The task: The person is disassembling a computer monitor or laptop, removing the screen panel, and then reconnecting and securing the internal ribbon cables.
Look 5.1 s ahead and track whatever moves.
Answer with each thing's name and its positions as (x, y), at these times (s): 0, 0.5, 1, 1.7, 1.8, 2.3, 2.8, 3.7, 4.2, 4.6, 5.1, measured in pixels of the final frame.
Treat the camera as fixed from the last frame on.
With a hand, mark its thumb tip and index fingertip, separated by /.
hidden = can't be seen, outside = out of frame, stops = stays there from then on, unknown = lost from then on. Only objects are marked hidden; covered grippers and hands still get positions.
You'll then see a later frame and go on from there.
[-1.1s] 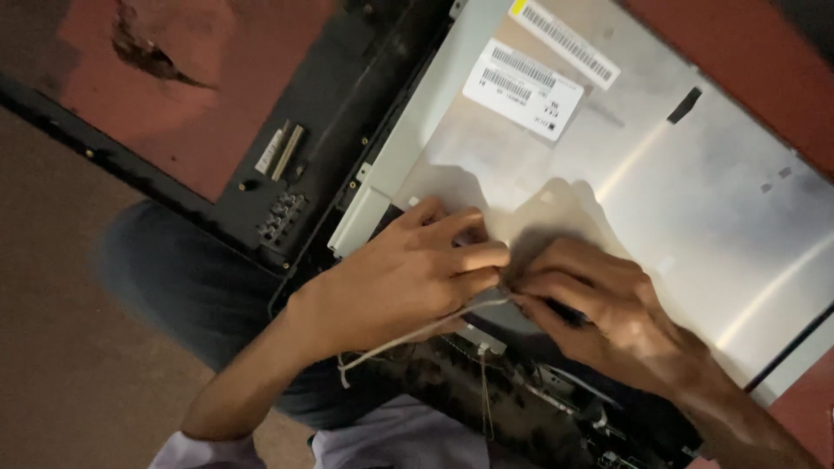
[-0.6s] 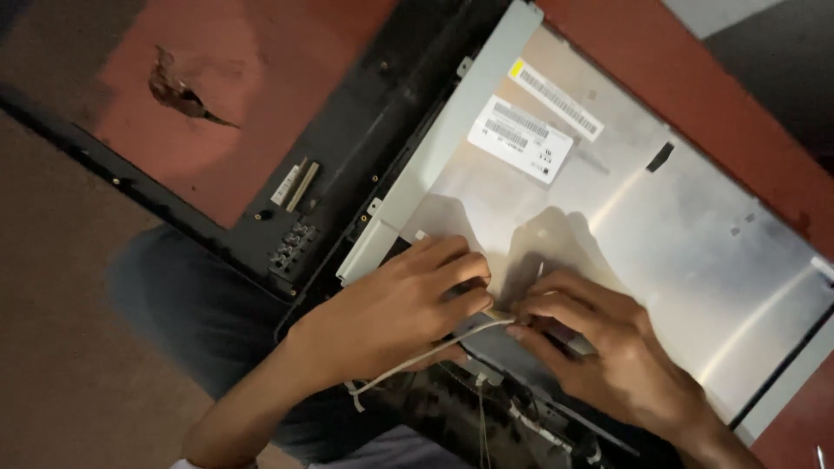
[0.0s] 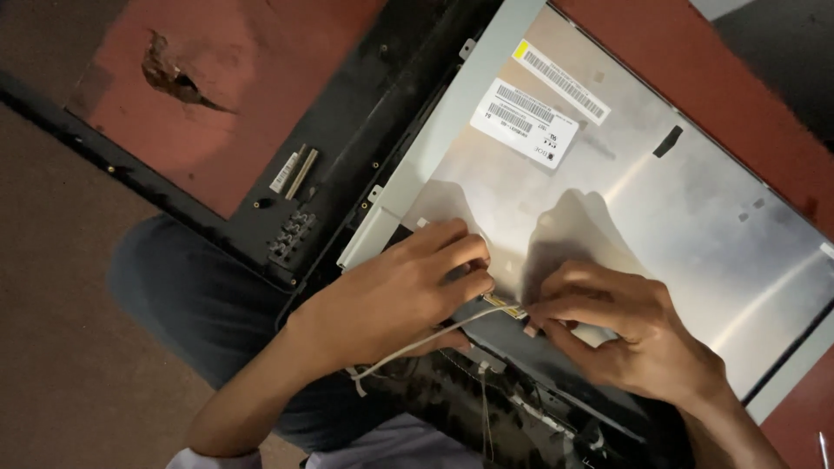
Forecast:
white display cable with gold connector: (453, 327) (453, 327) (447, 335) (448, 345) (445, 346) (442, 345) (448, 341) (445, 329) stops
left hand: (469, 342)/(478, 291) (466, 339)/(487, 291) (475, 347)/(501, 259) (411, 279)/(483, 259) (412, 281)/(484, 257) (408, 284)/(480, 255) (459, 291)/(480, 292) (507, 310)/(497, 292) (510, 295)/(499, 297) (504, 293)/(487, 304) (483, 284)/(494, 294)
right hand: (536, 319)/(525, 322) (529, 325)/(533, 296) (528, 322)/(488, 300) (511, 297)/(495, 299) (513, 306)/(489, 293) (512, 300)/(495, 301) (542, 343)/(518, 312) (524, 312)/(530, 316) (522, 310)/(533, 310) (523, 312)/(532, 313) (526, 310)/(536, 316)

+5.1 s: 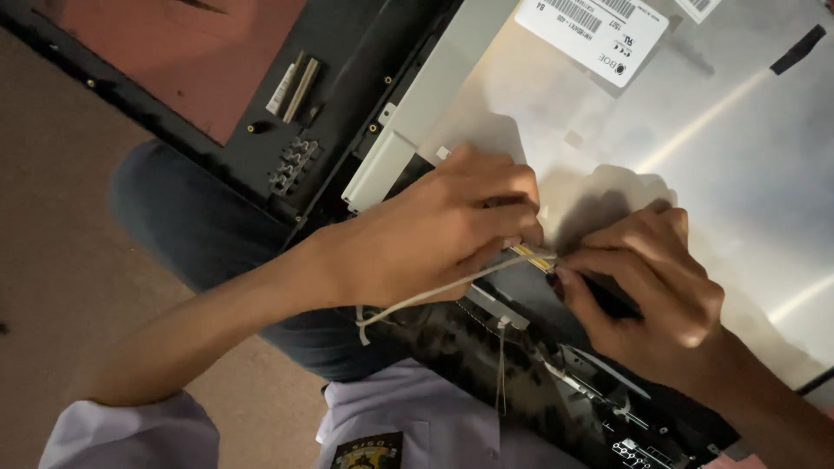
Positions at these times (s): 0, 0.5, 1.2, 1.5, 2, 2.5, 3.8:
white display cable with gold connector: (464, 280) (463, 290) (463, 297) (466, 296) stops
left hand: (511, 228)/(524, 240) (510, 224)/(521, 238) (516, 220)/(515, 238) (525, 220)/(518, 239) (530, 223)/(514, 245) (523, 217)/(518, 236) (538, 227)/(520, 224)
right hand: (561, 261)/(572, 269) (559, 258)/(571, 265) (557, 259)/(567, 265) (567, 264)/(567, 260) (563, 261)/(570, 264) (563, 260)/(567, 264) (559, 248)/(572, 251)

